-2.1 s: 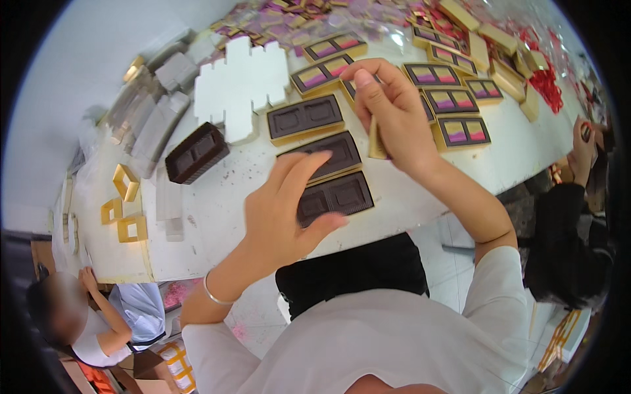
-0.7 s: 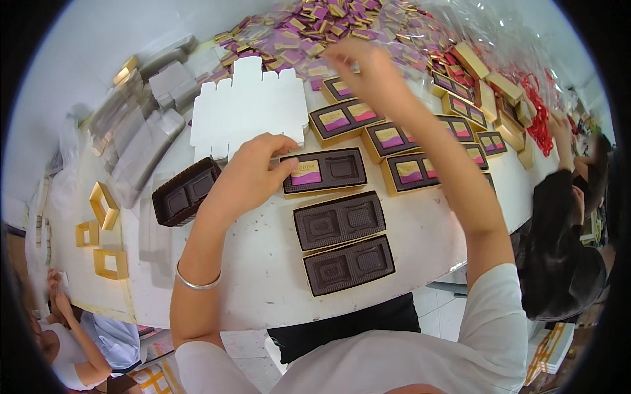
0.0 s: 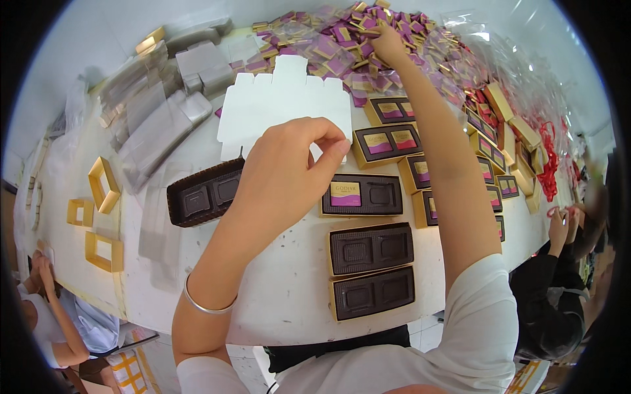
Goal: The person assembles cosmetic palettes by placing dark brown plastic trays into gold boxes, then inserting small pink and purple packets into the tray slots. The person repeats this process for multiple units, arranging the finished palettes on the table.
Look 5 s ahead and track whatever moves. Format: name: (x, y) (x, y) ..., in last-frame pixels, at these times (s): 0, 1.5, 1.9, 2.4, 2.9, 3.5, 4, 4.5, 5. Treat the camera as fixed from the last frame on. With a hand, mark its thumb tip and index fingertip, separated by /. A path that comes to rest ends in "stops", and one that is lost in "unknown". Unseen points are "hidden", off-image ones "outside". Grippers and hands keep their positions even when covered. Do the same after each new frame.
purple and gold packet: hidden (356, 162) (382, 197) (397, 183) (370, 223) (349, 250) (355, 251) stops
purple and gold packet: hidden hidden (339, 198) (332, 174) (324, 188) (344, 194) (359, 199) (371, 203) (357, 299)
purple and gold packet: hidden (320, 138) (319, 158) (317, 187) (315, 218) (330, 216) (342, 214) (338, 211) (324, 201)
left hand: (344, 146)/(336, 147) (310, 104)/(331, 115) (381, 221)/(353, 228) (375, 189)/(367, 178) (363, 211)/(359, 215) (337, 240)/(332, 221) (370, 149)/(390, 161) (386, 181)/(393, 181) (377, 227)/(357, 220)
right hand: (370, 40)/(365, 31) (339, 172)/(333, 140) (377, 200)/(384, 186) (390, 197)/(382, 168) (377, 246)/(377, 205) (361, 252)/(364, 252) (376, 228)/(387, 199) (381, 233)/(382, 204) (374, 311)/(362, 304)

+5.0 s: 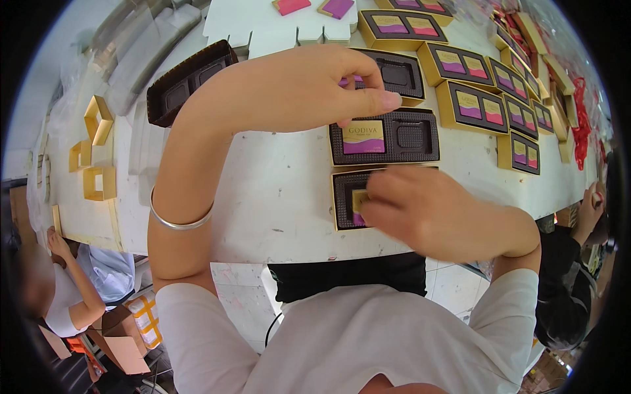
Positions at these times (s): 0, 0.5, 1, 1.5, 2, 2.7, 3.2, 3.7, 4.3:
gold box with brown tray: (381, 78) (381, 78) (381, 78) (381, 78) (381, 78) (369, 80) (368, 77) (395, 73) (395, 73)
purple and gold packet: (313, 62) (294, 52) (215, 1) outside (339, 51) hidden hidden (263, 30) hidden
pink and gold packet: (292, 5) (292, 5) (292, 5) (321, 12) (412, 81) (386, 76) (386, 73) (396, 75) (396, 75)
left hand: (390, 105)/(366, 102) outside/(360, 28) outside outside (394, 64)/(393, 51) (343, 83)/(343, 55) (332, 66)/(332, 42) (304, 25)/(302, 25) (282, 10)/(281, 17)
right hand: (388, 227)/(372, 213) (376, 217)/(370, 209) (328, 5)/outside outside/(308, 3) (433, 85)/(429, 65) (400, 89)/(392, 82) (386, 65)/(381, 66) (503, 20)/(513, 27) (510, 22)/(505, 21)

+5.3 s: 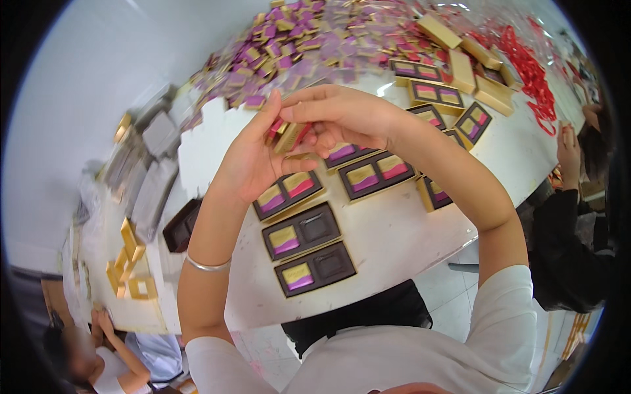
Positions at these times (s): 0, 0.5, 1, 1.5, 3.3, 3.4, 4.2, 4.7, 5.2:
gold box with brown tray: (287, 194) (287, 194) (287, 194) (287, 194) (287, 194) (287, 194) (287, 194) (287, 194) (286, 208)
pink and gold packet: hidden (306, 175) (288, 189) (284, 222) (308, 227) (308, 227) (308, 227) (308, 227) hidden
pink and gold packet: hidden hidden hidden hidden (278, 217) (280, 214) (336, 245) (335, 262) hidden
bunch of pink and gold packets: (289, 135) (261, 184) (261, 197) (257, 206) (273, 199) (273, 196) (275, 209) (216, 187) (195, 186)
left hand: (269, 91)/(313, 111) (268, 174)/(288, 175) (278, 183)/(290, 187) (272, 194)/(280, 205) (253, 165)/(304, 192) (254, 163)/(303, 190) (299, 209)/(301, 215) (228, 170)/(243, 170) (202, 166)/(216, 163)
right hand: (282, 112)/(277, 127) (296, 161)/(298, 148) (304, 192)/(288, 176) (304, 226)/(282, 216) (301, 212)/(285, 193) (299, 218)/(282, 197) (346, 260)/(332, 245) (349, 266)/(343, 260) (287, 278)/(278, 227)

